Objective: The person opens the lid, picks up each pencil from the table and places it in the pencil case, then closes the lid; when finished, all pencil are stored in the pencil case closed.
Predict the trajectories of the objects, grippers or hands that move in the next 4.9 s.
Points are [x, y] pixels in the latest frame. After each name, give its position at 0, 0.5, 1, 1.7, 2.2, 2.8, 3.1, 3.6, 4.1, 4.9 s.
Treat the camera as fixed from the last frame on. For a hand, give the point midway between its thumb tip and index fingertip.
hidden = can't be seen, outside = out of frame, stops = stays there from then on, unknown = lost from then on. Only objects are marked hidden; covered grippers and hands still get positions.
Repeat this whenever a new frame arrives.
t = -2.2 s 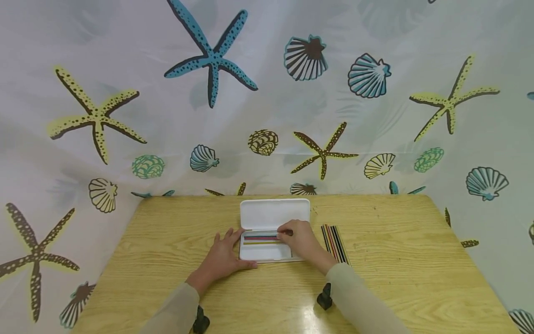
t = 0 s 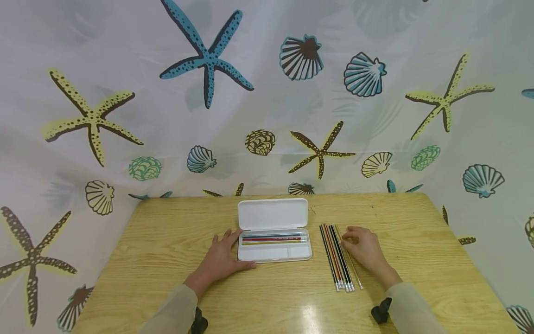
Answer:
yellow striped pencil: [350, 257] [353, 252] [353, 237] [330, 229] [308, 229] [287, 234] [278, 237] [275, 238] stops
right hand: [321, 232] [325, 231] [325, 222] [302, 218] [279, 220] [256, 228] [251, 230] [248, 230] [247, 232] [291, 219]

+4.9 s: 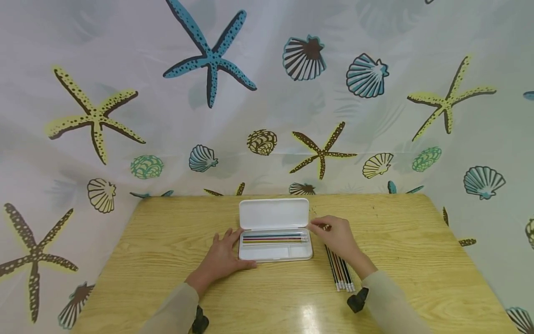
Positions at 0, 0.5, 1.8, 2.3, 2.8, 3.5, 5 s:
black striped pencil: [344, 260] [344, 260] [346, 254] [350, 246] [345, 231] [301, 232] [275, 242]
right hand: [292, 219] [313, 229] [324, 241] [328, 235] [324, 224] [284, 225] [257, 232]

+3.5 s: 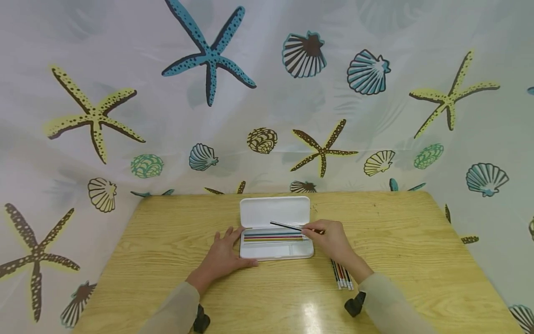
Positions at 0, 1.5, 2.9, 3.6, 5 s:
black striped pencil: [302, 230] [276, 241] stops
dark green striped pencil: [345, 269] [345, 269] [345, 269] [345, 269] [342, 257]
right hand: [285, 224] [257, 231] [301, 215] [316, 222] [318, 230]

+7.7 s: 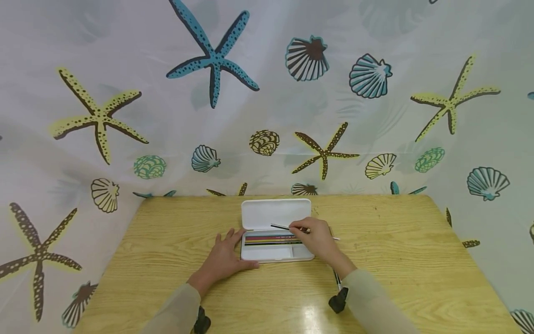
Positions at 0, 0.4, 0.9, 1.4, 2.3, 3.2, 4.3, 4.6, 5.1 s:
dark green striped pencil: [305, 232] [289, 235] [279, 238] [277, 238] [277, 241] stops
right hand: [273, 223] [261, 227] [251, 230] [249, 230] [250, 229] [291, 218] [319, 233] [318, 236] [318, 237]

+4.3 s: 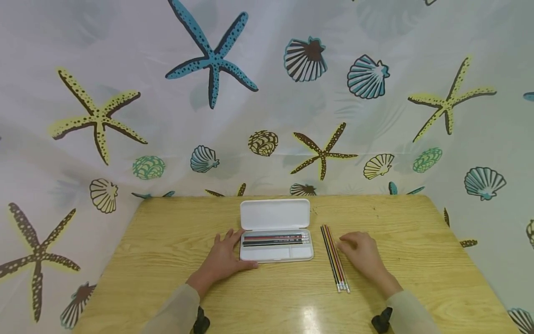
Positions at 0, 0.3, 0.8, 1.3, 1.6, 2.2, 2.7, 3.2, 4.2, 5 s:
yellow striped pencil: [338, 259] [338, 259] [338, 259] [341, 258] [346, 257] [349, 247] [338, 233] [327, 233] [286, 233] [279, 237]
right hand: [317, 233] [317, 236] [317, 238] [317, 238] [318, 237] [323, 232] [315, 224] [299, 222] [262, 228] [253, 229]

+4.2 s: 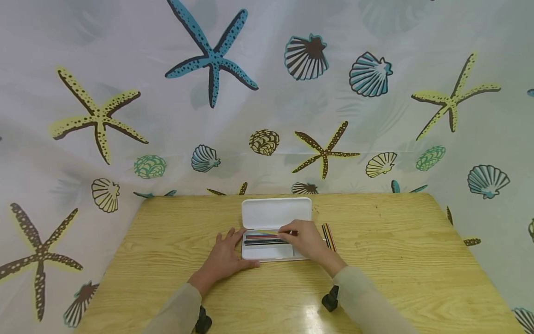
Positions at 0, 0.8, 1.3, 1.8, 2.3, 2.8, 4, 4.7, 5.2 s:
yellow striped pencil: [287, 233] [280, 236] [278, 239] stops
red striped pencil: [334, 247] [334, 247] [334, 247] [334, 247] [334, 247] [334, 247] [337, 257] [343, 251] [347, 239]
right hand: [263, 228] [254, 229] [252, 230] [258, 224] [279, 220] [297, 220] [312, 230] [315, 230] [318, 223]

